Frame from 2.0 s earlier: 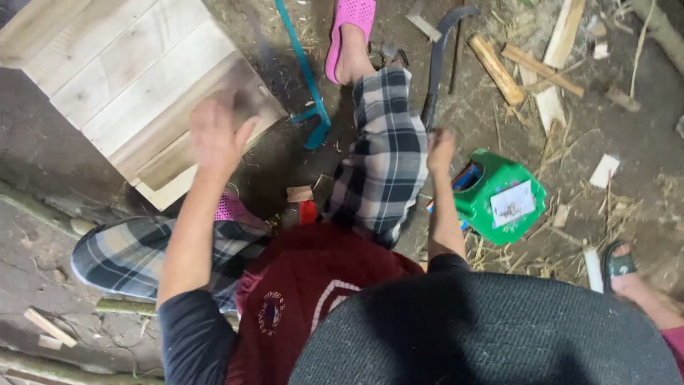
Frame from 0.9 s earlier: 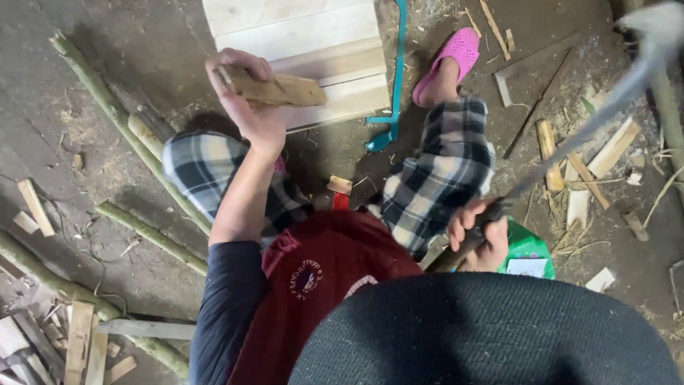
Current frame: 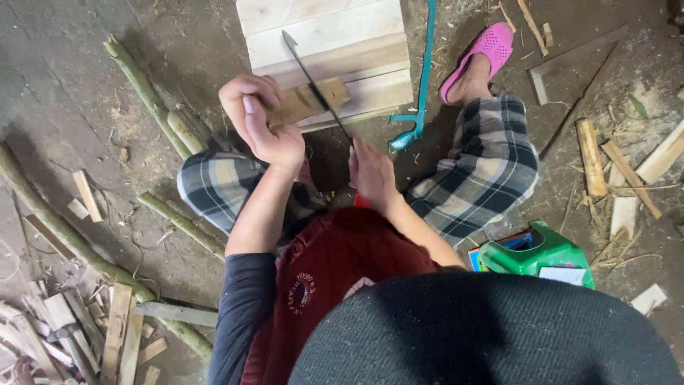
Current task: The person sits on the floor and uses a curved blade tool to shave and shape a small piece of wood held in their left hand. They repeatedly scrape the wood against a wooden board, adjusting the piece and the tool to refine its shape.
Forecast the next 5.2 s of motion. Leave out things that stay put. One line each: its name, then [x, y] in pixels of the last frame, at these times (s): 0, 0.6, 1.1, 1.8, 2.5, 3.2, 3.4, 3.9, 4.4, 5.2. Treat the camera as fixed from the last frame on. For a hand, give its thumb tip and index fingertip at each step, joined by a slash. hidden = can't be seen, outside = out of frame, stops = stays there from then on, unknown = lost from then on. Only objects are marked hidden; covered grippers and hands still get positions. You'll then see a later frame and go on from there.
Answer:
small flat wooden slat: [302, 103] [299, 91] [296, 80] [296, 80] [285, 87] [300, 90] [302, 86] [316, 92] [322, 99] [329, 99]
curved billhook knife: [330, 109] [335, 99] [318, 112] [313, 113] [348, 97] [344, 102] [330, 111] [346, 108] [366, 115] [327, 131]
left hand: [243, 101]/[258, 95] [239, 103]/[261, 104] [245, 114]/[264, 103] [242, 98]/[257, 103] [240, 90]/[257, 102] [255, 107]/[255, 101] [245, 102]/[253, 92] [246, 97]/[274, 96] [297, 99]/[288, 109] [269, 116]/[277, 118]
right hand: [352, 150]/[353, 140] [349, 144]/[354, 139] [344, 153]/[345, 150] [337, 154]/[335, 144] [355, 134]/[354, 133] [356, 137]/[361, 138] [350, 151]/[355, 153] [364, 161]/[372, 155] [378, 163]/[380, 153] [355, 165]/[355, 155]

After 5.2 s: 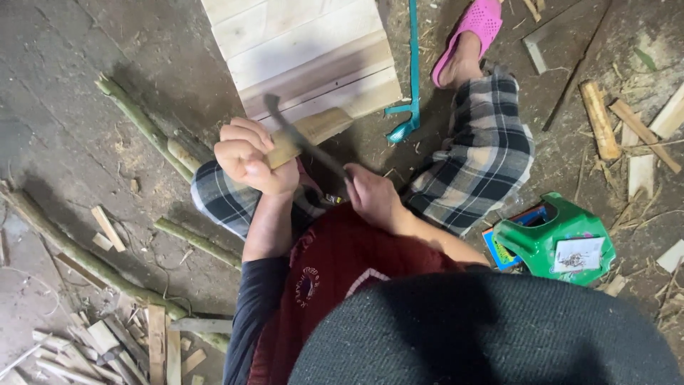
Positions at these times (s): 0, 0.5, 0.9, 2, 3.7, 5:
small flat wooden slat: [305, 135] [301, 132] [296, 139] [295, 142] [402, 135] [410, 126]
curved billhook knife: [314, 151] [331, 132] [331, 127] [331, 129] [380, 96] [388, 96]
left hand: [247, 164]/[257, 160] [261, 164]/[273, 165] [256, 182]/[265, 185] [262, 179]/[262, 189] [289, 296]/[297, 299] [289, 273]/[298, 260]
right hand: [347, 181]/[346, 170] [343, 164]/[349, 162] [337, 170]/[341, 165] [340, 159]/[345, 161] [367, 131]/[381, 161] [380, 123]/[384, 150]

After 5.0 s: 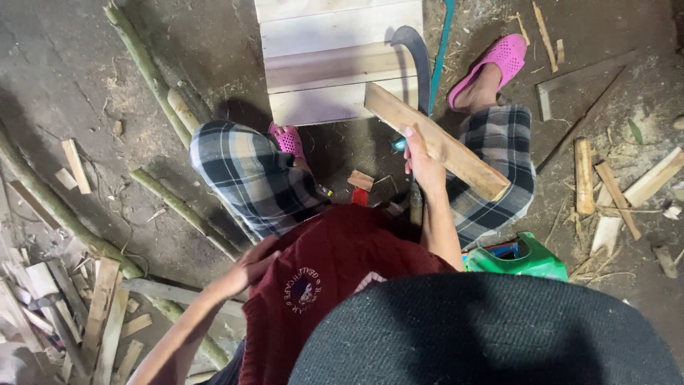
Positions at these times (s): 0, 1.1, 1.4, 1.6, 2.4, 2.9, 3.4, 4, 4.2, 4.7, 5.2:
small flat wooden slat: [436, 140] [439, 138] [439, 139] [440, 138] [413, 140] [376, 140] [315, 116] [323, 122] [317, 123] [311, 119] [313, 115]
curved billhook knife: [423, 106] [426, 105] [428, 106] [428, 105] [399, 113] [362, 117] [423, 117] [357, 125] [330, 136] stops
left hand: [284, 254]/[294, 243] [267, 254]/[275, 244] [274, 234]/[285, 228] [280, 226]/[296, 229] [279, 218]/[267, 222] [309, 133]/[315, 135] [272, 126]/[243, 97] [258, 119]/[262, 110] [254, 131]/[259, 115] [253, 126]/[256, 113] [262, 135]/[262, 112]
right hand: [408, 130]/[404, 157] [412, 126]/[404, 145] [413, 126]/[404, 144] [413, 130]/[404, 142] [397, 136]/[389, 160] [371, 144]/[371, 176] [418, 129]/[399, 133] [365, 145]/[358, 155] [348, 161]/[344, 171] [346, 156]/[343, 166] [342, 160]/[341, 168]

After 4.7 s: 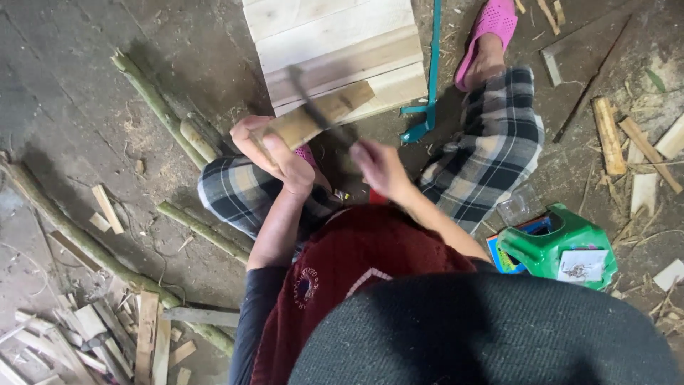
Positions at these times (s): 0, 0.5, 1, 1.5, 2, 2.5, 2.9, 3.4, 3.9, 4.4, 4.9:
small flat wooden slat: [315, 115] [317, 111] [325, 116] [323, 111] [326, 106] [339, 103] [340, 102] [339, 104] [339, 108] [334, 116] [327, 112]
curved billhook knife: [336, 130] [332, 132] [336, 134] [356, 117] [338, 134] [363, 114] [375, 112] [363, 122] [348, 136] [370, 125] [367, 125]
left hand: [262, 132]/[262, 120] [271, 139]/[268, 118] [288, 137]/[283, 117] [278, 132]/[276, 118] [283, 126]/[280, 112] [304, 122]/[293, 104] [290, 113]/[275, 96] [284, 113]/[277, 115] [295, 124]/[284, 124] [271, 122]/[260, 105] [267, 112]/[255, 109]
right hand: [355, 150]/[353, 161] [352, 154]/[352, 164] [362, 154]/[363, 168] [368, 141]/[368, 152] [363, 154]/[365, 166] [386, 145]/[385, 160] [392, 142]/[391, 158] [383, 154]/[377, 166] [378, 158]/[374, 171] [386, 147]/[383, 161] [384, 152]/[381, 163]

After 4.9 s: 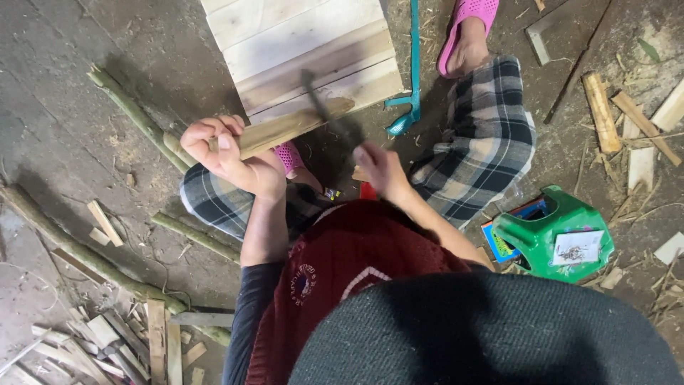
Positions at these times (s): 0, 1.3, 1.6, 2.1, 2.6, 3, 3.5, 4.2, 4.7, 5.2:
curved billhook knife: [339, 128] [314, 152] [301, 154] [339, 115] [307, 142] [311, 149] [350, 120] [348, 120] [332, 141] [320, 145]
left hand: [218, 137]/[207, 134] [230, 169]/[231, 167] [229, 168]/[221, 159] [207, 161]/[211, 150] [220, 172]/[229, 149] [225, 175]/[238, 150] [223, 172]/[243, 146] [212, 161]/[242, 141] [212, 163]/[247, 144] [219, 162]/[249, 145]
right hand: [358, 155]/[358, 166] [344, 171]/[340, 176] [337, 170]/[337, 181] [352, 145]/[351, 153] [342, 162]/[344, 173] [345, 168]/[345, 175] [369, 146]/[362, 155] [369, 151]/[364, 157] [360, 154]/[357, 165] [352, 168]/[351, 174]

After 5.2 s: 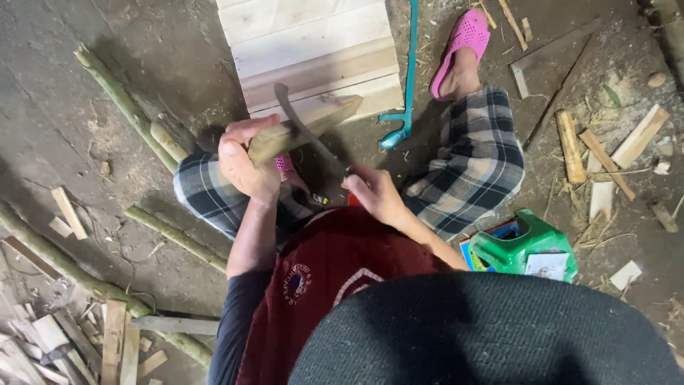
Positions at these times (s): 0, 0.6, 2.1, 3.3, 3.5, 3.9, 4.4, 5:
small flat wooden slat: [302, 128] [298, 137] [304, 130] [368, 101] [383, 95] [384, 103] [397, 95] [426, 106]
curved billhook knife: [320, 147] [344, 133] [357, 133] [408, 113] [381, 113] [381, 120] [424, 117] [418, 129]
left hand: [225, 149]/[257, 135] [225, 159]/[247, 138] [202, 153]/[247, 135] [331, 86]/[327, 69] [354, 78]/[341, 55] [349, 87]/[344, 68] [331, 98]/[358, 62] [392, 90]/[398, 74]
right hand: [349, 172]/[347, 178] [361, 151]/[358, 165] [369, 157]/[370, 170] [408, 129]/[411, 146] [391, 148]/[395, 161] [391, 143]/[387, 147] [427, 139]/[413, 137] [424, 149]/[404, 160]

